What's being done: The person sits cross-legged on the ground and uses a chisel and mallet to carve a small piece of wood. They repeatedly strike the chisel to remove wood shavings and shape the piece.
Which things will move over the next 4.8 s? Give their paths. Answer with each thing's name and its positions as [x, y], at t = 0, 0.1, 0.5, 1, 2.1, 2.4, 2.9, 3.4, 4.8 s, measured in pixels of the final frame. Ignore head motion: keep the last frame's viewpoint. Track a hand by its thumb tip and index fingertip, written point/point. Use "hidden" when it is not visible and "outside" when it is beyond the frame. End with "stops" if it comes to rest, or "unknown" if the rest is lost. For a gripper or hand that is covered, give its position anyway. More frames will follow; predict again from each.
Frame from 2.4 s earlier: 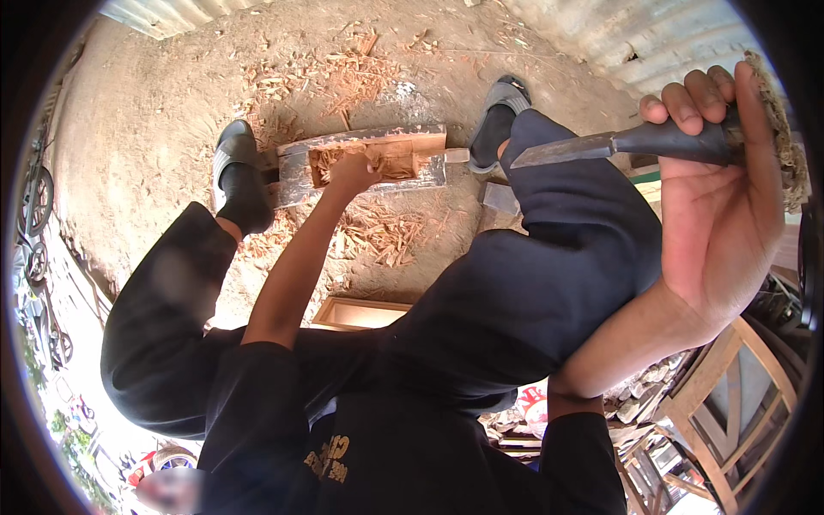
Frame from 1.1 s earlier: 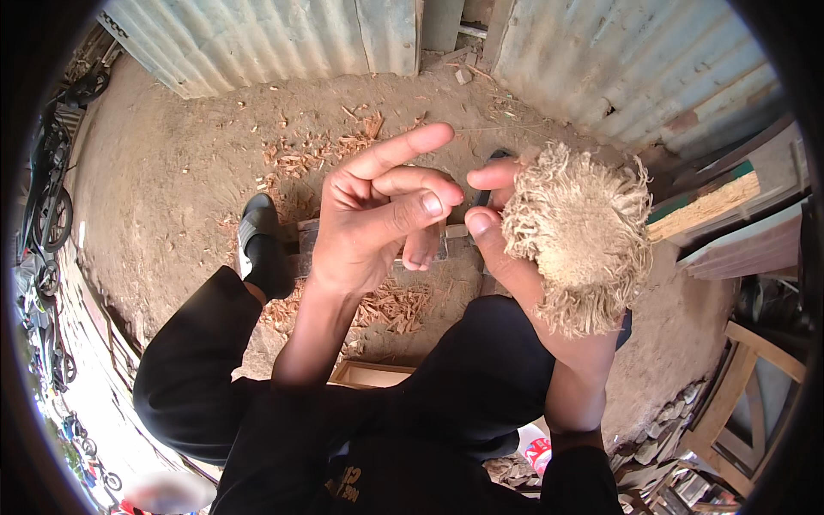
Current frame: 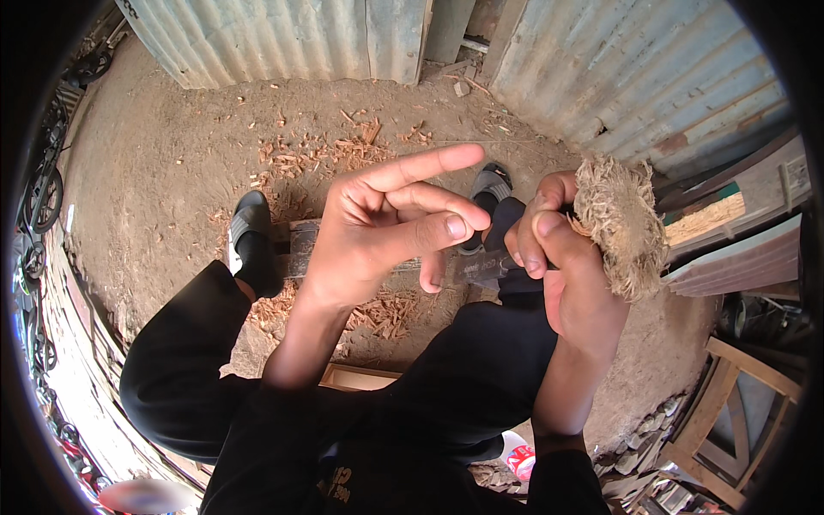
chisel with frayed handle end: [556, 247] [559, 247] [566, 245] [565, 248] [581, 248] [574, 249] [557, 246] [562, 242] [352, 196]
left hand: [454, 229]/[469, 148] [450, 224]/[466, 145] [414, 183]/[431, 118] [378, 218]/[356, 228] [379, 247]/[370, 233] [379, 252]/[378, 220] [377, 252]/[372, 211] [379, 252]/[372, 211] [356, 165]/[353, 184]
right hand: [529, 215]/[533, 199] [536, 203]/[539, 196] [563, 185]/[549, 180] [614, 179]/[582, 168] [618, 186]/[582, 177] [616, 188]/[579, 178] [591, 179]/[552, 168] [597, 178]/[557, 171] [368, 361]/[350, 329]

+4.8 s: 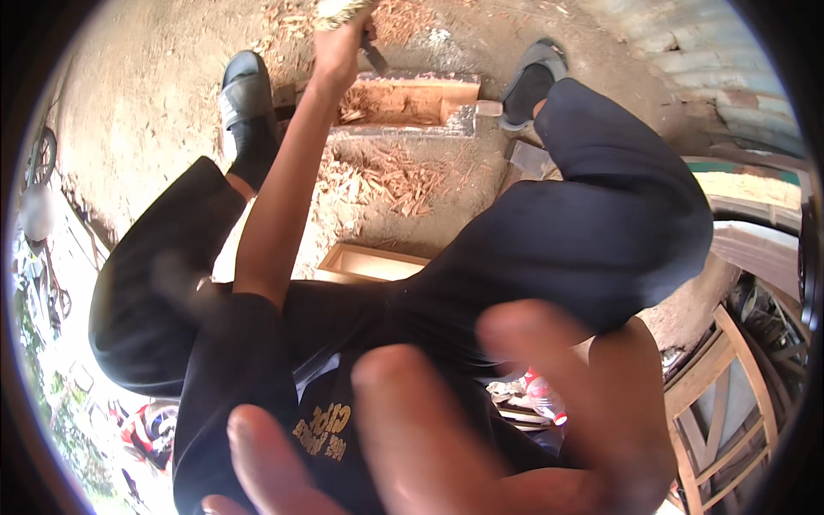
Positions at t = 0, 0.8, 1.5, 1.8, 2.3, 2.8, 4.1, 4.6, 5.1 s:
chisel with frayed handle end: [359, 39] [377, 74] [401, 66] [383, 71] [399, 66] [394, 60] [396, 62] [388, 68] [380, 66]
metal-headed mallet with wooden handle: [521, 171] [521, 171] [520, 169] [499, 155] [756, 274] [257, 2] outside hidden [109, 61]
left hand: [366, 1]/[360, 24] [403, 54]/[385, 75] [425, 60]/[403, 73] [421, 61]/[409, 55] [419, 53]/[414, 37] [416, 55]/[410, 37] [416, 55]/[415, 35] [412, 55]/[405, 39] [408, 60]/[394, 41]
right hand: [382, 249]/[352, 196] [497, 102]/[501, 105] [531, 170]/[516, 179] [519, 167]/[512, 177] [745, 252]/[741, 258] [422, 47]/[452, 66] [404, 21]/[421, 40] unknown

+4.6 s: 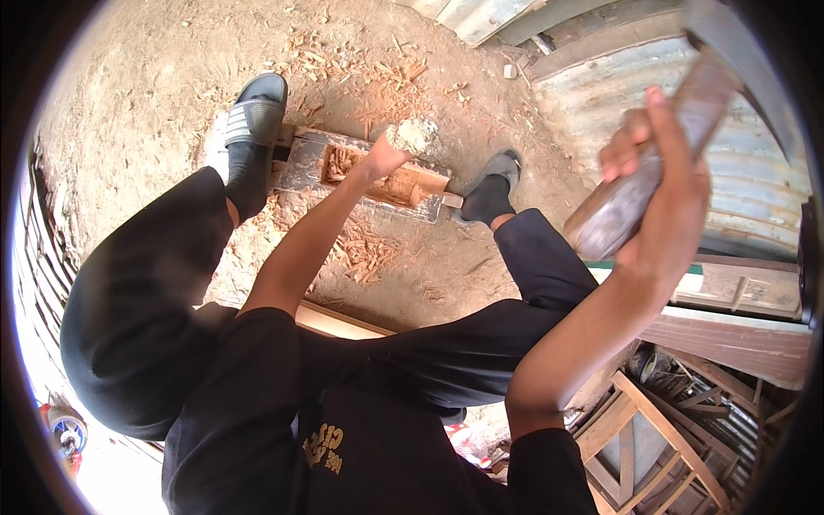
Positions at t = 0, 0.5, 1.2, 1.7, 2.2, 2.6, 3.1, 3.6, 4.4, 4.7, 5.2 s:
chisel with frayed handle end: [399, 151] [393, 146] [395, 141] [385, 127] [381, 127] [377, 126] [420, 97] [436, 174] [387, 144] [365, 132] [375, 151]
metal-headed mallet with wooden handle: [682, 129] [476, 192] [657, 280] [652, 286] [646, 299] [653, 288] [657, 279] [645, 284] [632, 329] stops
left hand: [425, 149]/[422, 131] [420, 151]/[412, 128] [422, 116]/[408, 109] [423, 93]/[407, 85] [411, 84]/[392, 86] [407, 85]/[389, 78] [455, 78]/[446, 79] [464, 162]/[469, 154] [417, 147]/[407, 139] [388, 108]/[384, 114] [404, 152]/[390, 145]
right hand: [636, 101]/[622, 123] [457, 225]/[460, 231] [657, 290]/[652, 281] [651, 294]/[648, 291] [651, 305]/[647, 304] [654, 302]/[653, 306] [658, 296]/[655, 300] [643, 290]/[636, 281] [640, 285]/[642, 296] stops

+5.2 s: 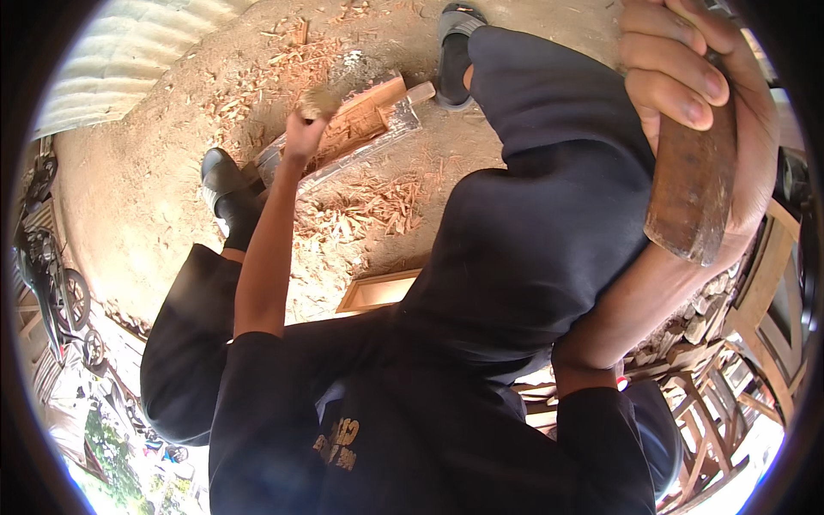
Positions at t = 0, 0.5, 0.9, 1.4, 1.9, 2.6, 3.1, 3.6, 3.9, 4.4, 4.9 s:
chisel with frayed handle end: [312, 122] [308, 115] [295, 122] [398, 114] [397, 93] [398, 103] [403, 103] [400, 98] [400, 101] [402, 109] [404, 107]
metal-headed mallet with wooden handle: [698, 109] [702, 101] [694, 94] [711, 40] [689, 12] [565, 54] [556, 66] [473, 100] [481, 103] [506, 97] [495, 100]
left hand: [331, 101]/[326, 104] [291, 83]/[303, 93] [317, 103]/[312, 100] [437, 122]/[418, 91] [426, 80]/[416, 67] [428, 89]/[427, 68] [429, 93]/[435, 69] [436, 104]/[409, 72] [432, 102]/[408, 81] [427, 103]/[416, 87] [426, 105]/[417, 88]
right hand: outside/[681, 22] [670, 6]/outside [683, 6]/outside [721, 43]/[701, 36] [723, 38]/[721, 45] [574, 64]/[557, 63] [554, 77]/[547, 79] [457, 84]/[457, 105] [465, 90]/[464, 108] [495, 81]/[493, 97] [487, 81]/[482, 96]

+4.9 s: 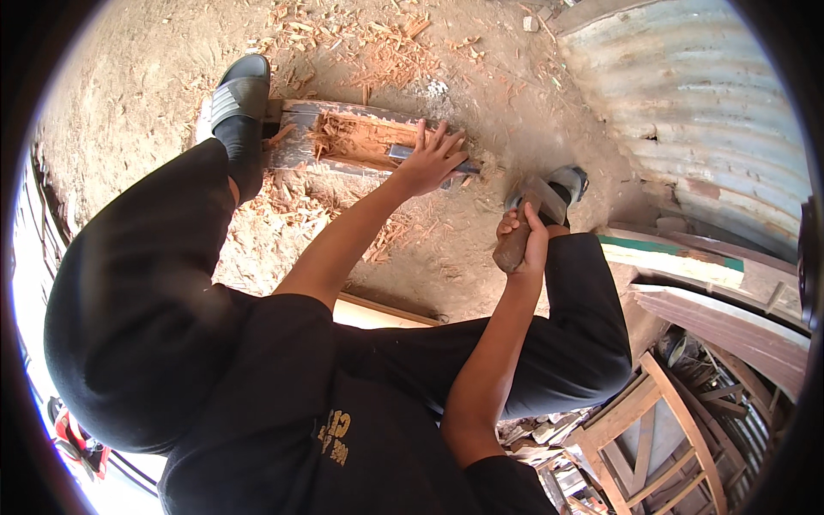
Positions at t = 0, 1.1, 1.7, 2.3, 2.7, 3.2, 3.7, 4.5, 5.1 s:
chisel with frayed handle end: [440, 160] [437, 160] [437, 159] [431, 159] [428, 158] [426, 156] [424, 155] [421, 152] [418, 150]
metal-headed mallet with wooden handle: [525, 219] [497, 218] [509, 218] [488, 213] [554, 225] [494, 217] [486, 202] [485, 210] [475, 212]
left hand: [459, 172]/[462, 154] [451, 199]/[454, 147] [447, 192]/[453, 147] [442, 190]/[448, 143] unknown
right hand: [530, 203]/[518, 210] [488, 210]/[485, 217] [501, 209]/[497, 215] [486, 212]/[485, 218] [571, 219]/[548, 222] [493, 205]/[481, 218] [504, 199]/[492, 209] [477, 206]/[470, 218] [493, 218]/[485, 222]

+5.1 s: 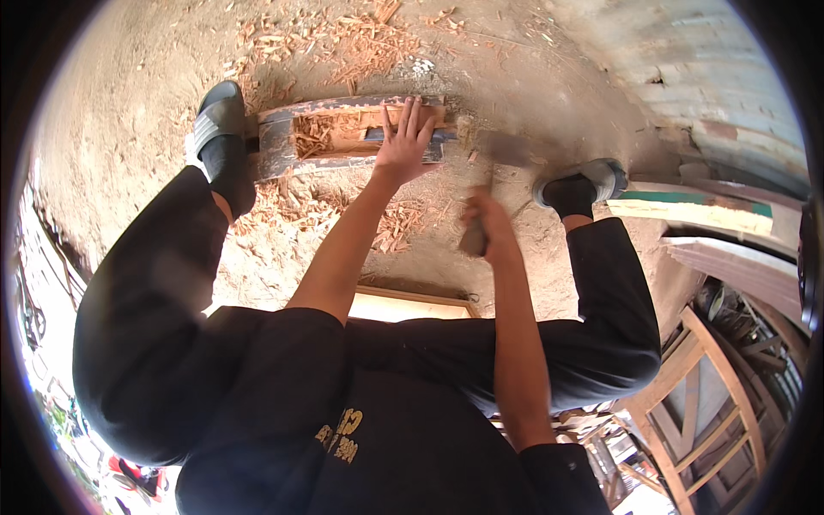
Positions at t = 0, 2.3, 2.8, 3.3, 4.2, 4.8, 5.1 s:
chisel with frayed handle end: [417, 133] [307, 117] [325, 118] [307, 117] [306, 113] [314, 116] [316, 115]
metal-headed mallet with wooden handle: [484, 187] [474, 210] stops
left hand: [440, 163]/[432, 117] [305, 79]/[296, 81] [321, 82]/[313, 82] [295, 84]/[293, 89] [297, 78]/[295, 85] [297, 81]/[292, 86] [310, 82]/[303, 82]
right hand: [503, 191]/[496, 196] [458, 211]/[461, 220] [461, 205]/[466, 211] stops

